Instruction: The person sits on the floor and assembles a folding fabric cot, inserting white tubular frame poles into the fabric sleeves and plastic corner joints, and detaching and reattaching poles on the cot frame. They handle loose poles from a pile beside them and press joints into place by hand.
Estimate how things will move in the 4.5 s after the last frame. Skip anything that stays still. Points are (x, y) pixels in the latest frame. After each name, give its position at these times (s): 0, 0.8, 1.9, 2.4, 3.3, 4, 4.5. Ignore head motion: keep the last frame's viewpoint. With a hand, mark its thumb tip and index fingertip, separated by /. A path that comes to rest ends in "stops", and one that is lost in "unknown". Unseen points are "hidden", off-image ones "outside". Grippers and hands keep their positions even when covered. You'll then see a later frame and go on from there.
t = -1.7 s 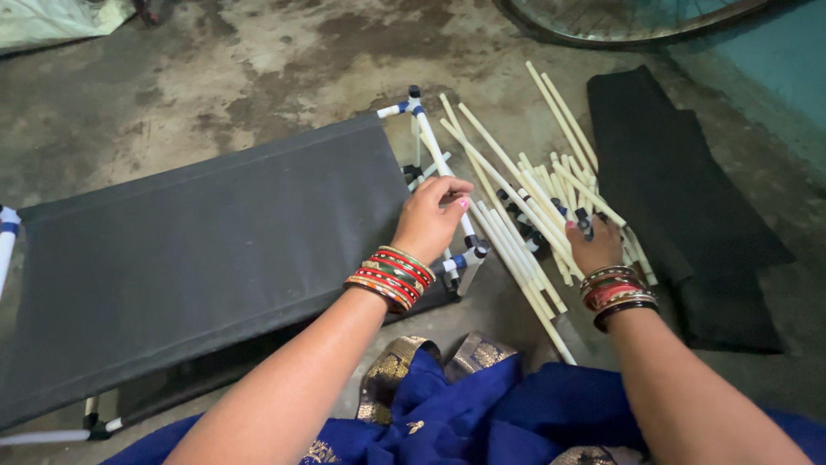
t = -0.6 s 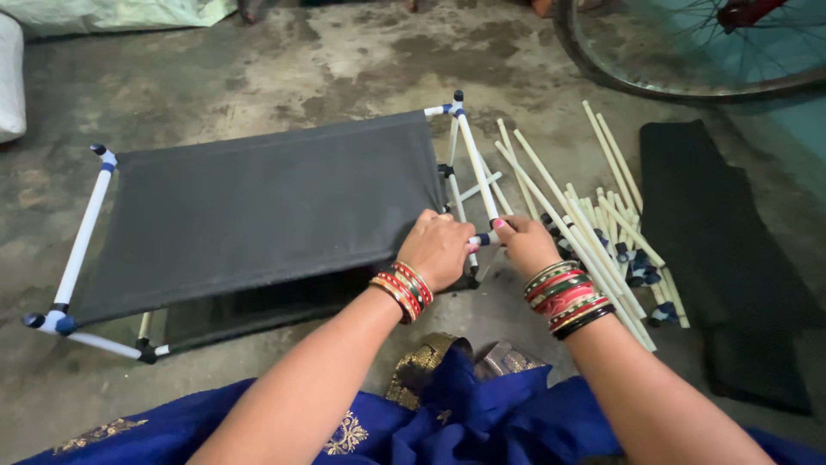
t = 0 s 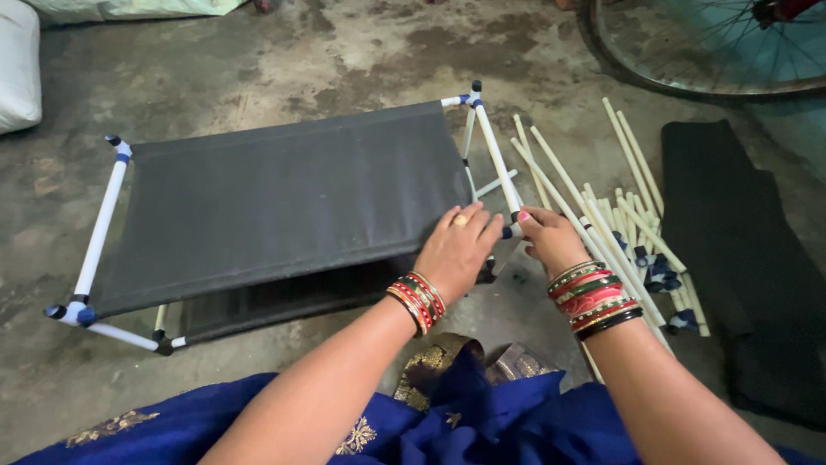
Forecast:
black fabric panel: (284, 204) (280, 205) (289, 202) (290, 202) (285, 200) (321, 189) (329, 175)
long white pole: (493, 237) (496, 234) hidden (503, 221) hidden (497, 224) hidden
left hand: (487, 243)/(498, 220) (491, 237)/(482, 238) (513, 229)/(503, 223) (503, 225)/(496, 224) (264, 256)/(245, 235) (169, 240)/(163, 228) (167, 236)/(159, 226)
right hand: (522, 218)/(517, 214) (530, 220)/(521, 213) (541, 208)/(529, 203) (538, 209)/(527, 204) (445, 222)/(446, 196) (224, 279)/(199, 242) (198, 264)/(191, 239)

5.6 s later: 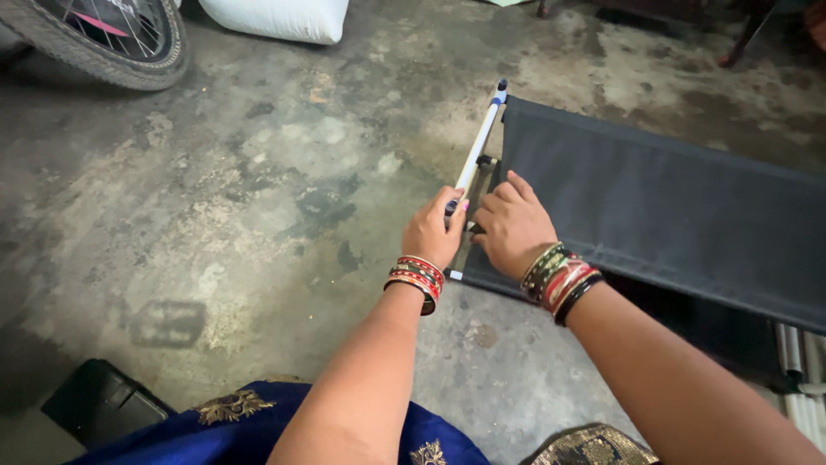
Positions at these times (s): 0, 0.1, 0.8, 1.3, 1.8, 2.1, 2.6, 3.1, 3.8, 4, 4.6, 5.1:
black fabric panel: (658, 209) (660, 211) (661, 213) (661, 218) (663, 219) (663, 215) (665, 216) (666, 219) (672, 222) (676, 218) (687, 210) (652, 205)
long white pole: hidden hidden hidden (469, 226) (468, 228) (469, 228) (469, 230) (472, 230) (475, 236) (475, 233) (479, 196) (472, 219)
left hand: (466, 204)/(461, 193) (465, 204)/(460, 193) (462, 201)/(457, 193) (462, 202)/(456, 194) (460, 205)/(456, 195) (461, 205)/(456, 194) (463, 204)/(458, 196) (462, 204)/(456, 195) (462, 213)/(460, 198) (460, 211)/(460, 198) (463, 208)/(455, 190) (473, 144)/(462, 136)
right hand: (478, 240)/(482, 223) (478, 240)/(481, 224) (470, 233)/(479, 222) (468, 240)/(476, 224) (473, 237)/(477, 228) (473, 239)/(481, 226) (471, 236)/(483, 229) (471, 233)/(478, 227) (484, 244)/(483, 234) (485, 243)/(485, 233) (495, 202)/(499, 201) (530, 209)/(517, 179)

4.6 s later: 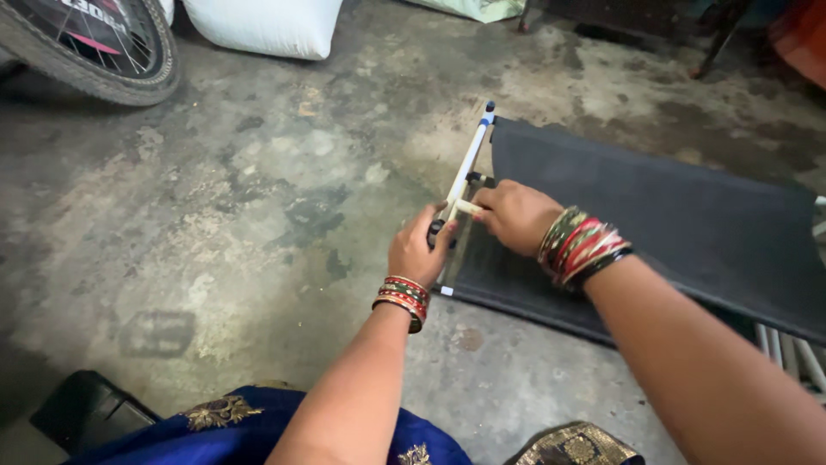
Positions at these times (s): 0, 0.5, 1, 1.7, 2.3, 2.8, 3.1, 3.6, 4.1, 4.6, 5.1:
black fabric panel: (665, 220) (634, 215) (578, 228) (602, 230) (632, 230) (628, 229) (606, 232) (603, 249) (582, 264) (662, 254) outside
long white pole: (469, 208) (463, 230) (457, 251) (457, 251) (457, 251) (457, 251) (457, 251) (457, 251) (590, 268) (693, 264) outside
long white pole: hidden hidden hidden (630, 157) (641, 163) (632, 172) (571, 178) (589, 241) (582, 266) (666, 252) outside
left hand: (451, 221)/(443, 203) (462, 158)/(451, 150) (506, 110)/(497, 107) (484, 118)/(481, 111) (605, 164)/(614, 144) (620, 170)/(614, 169) (587, 173)/(575, 178) (582, 249)/(583, 234) (578, 270)/(582, 263) (629, 271)/(636, 241) (791, 290)/outside
right hand: (482, 214)/(487, 212) (517, 220)/(504, 191) (543, 149)/(542, 119) (566, 159)/(570, 140) outside (789, 244)/outside (789, 244)/outside (738, 270)/(774, 238) (705, 285)/(727, 277) outside outside

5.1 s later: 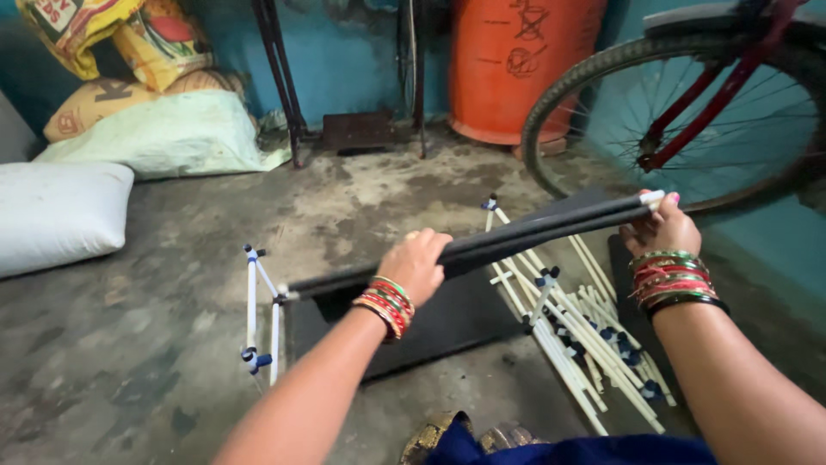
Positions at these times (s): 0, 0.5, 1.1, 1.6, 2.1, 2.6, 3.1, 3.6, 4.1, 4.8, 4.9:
black fabric panel: (471, 252) (329, 272) (283, 281) (278, 263) (341, 280) (316, 278) (351, 289) (279, 281) (373, 281) (464, 288) (467, 288)
long white pole: (478, 252) (550, 268) (583, 278) (521, 286) (472, 297) (514, 286) (498, 284) (557, 282) (648, 334) (637, 345) (624, 340)
long white pole: (471, 243) (328, 265) (256, 267) (253, 254) (325, 265) (506, 257) (522, 271) (586, 283) (653, 329) (642, 360) (628, 356)
left hand: (437, 270)/(443, 241) (316, 278)/(321, 255) (238, 275)/(241, 263) (247, 259)/(257, 244) (305, 269)/(320, 250) (278, 270)/(289, 257) (305, 273)/(316, 259) (220, 270)/(229, 262) (320, 245)/(331, 232) (439, 238)/(446, 230) (443, 240)/(450, 232)
right hand: (672, 194)/(643, 195) (617, 258)/(593, 251) (647, 267)/(630, 264) (567, 247)/(565, 257) (508, 249)/(508, 255) (570, 252)/(557, 254) (534, 254)/(524, 256) (637, 278)/(622, 271) (681, 317)/(661, 321) (604, 337)/(622, 349) (595, 337)/(612, 346)

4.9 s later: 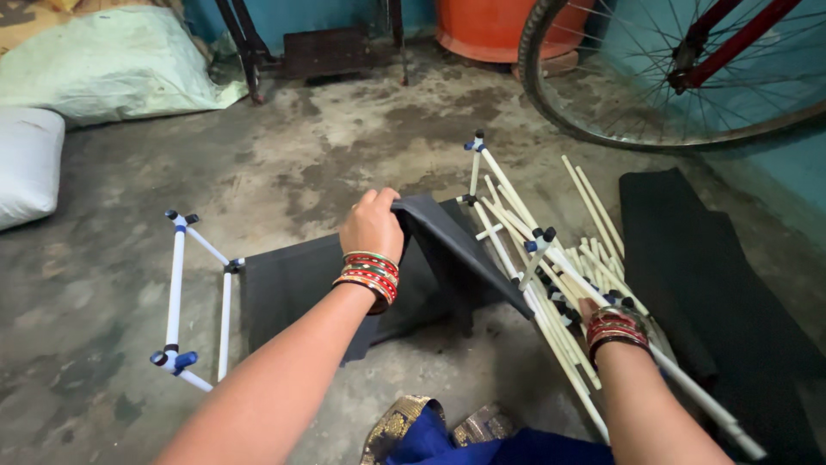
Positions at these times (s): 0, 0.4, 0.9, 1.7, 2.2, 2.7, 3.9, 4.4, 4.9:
black fabric panel: (436, 252) (455, 244) (491, 235) (671, 266) (690, 268) stops
long white pole: (613, 316) (566, 295) hidden hidden hidden hidden hidden hidden hidden
long white pole: (619, 320) (576, 293) hidden hidden hidden hidden hidden hidden hidden
short white pole with corner joint: (532, 265) (532, 265) (532, 265) (532, 265) (532, 265) (532, 265) (447, 310) (457, 293) (455, 294)
left hand: (388, 210)/(396, 198) (406, 201)/(418, 191) (485, 176)/(501, 166) (488, 233)/(500, 217) (431, 253)/(442, 240) (353, 297)/(363, 281) (425, 325)/(426, 304) (412, 344)/(419, 306) (406, 347)/(417, 306)
right hand: (583, 301)/(603, 307) (562, 285)/(590, 291) (511, 219)/(522, 164) (755, 284)/(766, 271) (593, 291)/(617, 257) (532, 265)/(555, 239) (444, 304)/(457, 296) (449, 261)/(446, 285) (447, 270)/(439, 293)

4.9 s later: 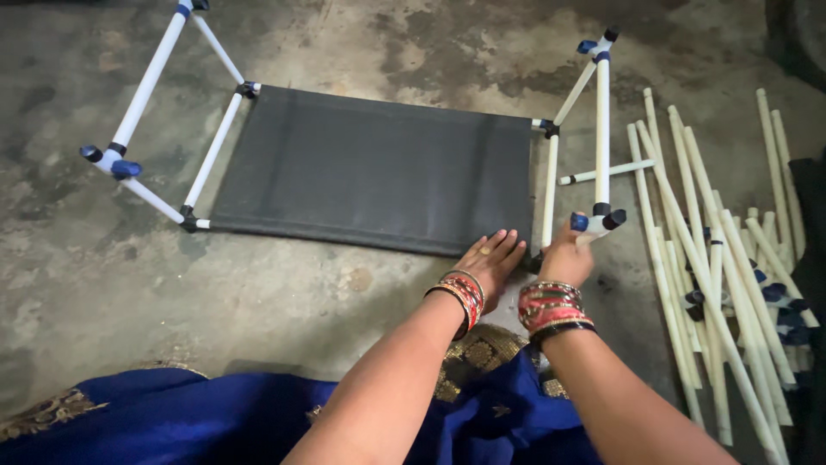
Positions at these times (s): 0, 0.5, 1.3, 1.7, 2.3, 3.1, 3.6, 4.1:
short white pole with corner joint: (574, 242) (568, 246) (571, 244) (576, 241) (591, 232) (674, 225) (557, 184) (470, 256)
left hand: (494, 280)/(522, 240) (490, 285)/(516, 240) (492, 281)/(517, 238) (492, 281)/(519, 239) (526, 271)/(525, 224) (555, 220)/(550, 204) (562, 230)/(546, 225) (523, 238)/(471, 228)
right hand: (578, 211)/(556, 235) (575, 219)/(559, 234) (570, 215)/(560, 232) (562, 212)/(554, 232) (552, 228)/(556, 255) (721, 255)/outside (650, 225)/(613, 213) (622, 235)/(568, 231)

